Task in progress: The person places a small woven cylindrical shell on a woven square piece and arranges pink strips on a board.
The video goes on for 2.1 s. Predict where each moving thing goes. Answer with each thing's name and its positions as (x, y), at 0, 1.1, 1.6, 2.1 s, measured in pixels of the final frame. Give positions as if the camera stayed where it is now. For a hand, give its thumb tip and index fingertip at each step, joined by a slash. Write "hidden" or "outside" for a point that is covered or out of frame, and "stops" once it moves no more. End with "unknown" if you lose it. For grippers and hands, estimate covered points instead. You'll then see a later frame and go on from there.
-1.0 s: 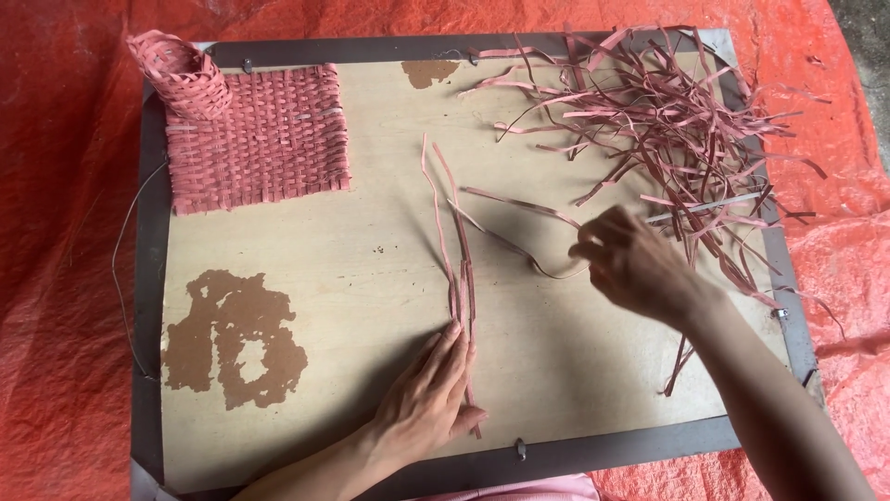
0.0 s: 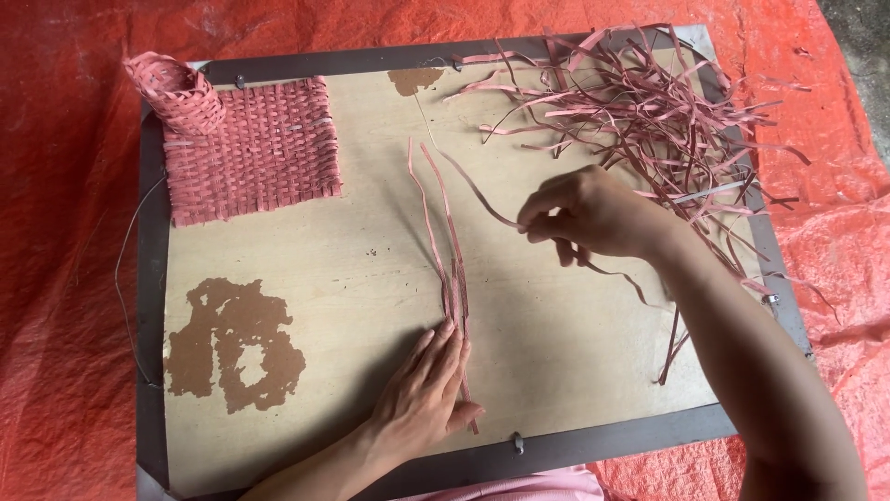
thin pink strip: (526, 228) (429, 261) (415, 308) (417, 322)
right hand: (529, 236)/(525, 237) (435, 252)/(421, 266) (439, 288)/(433, 313) (437, 306)/(430, 320)

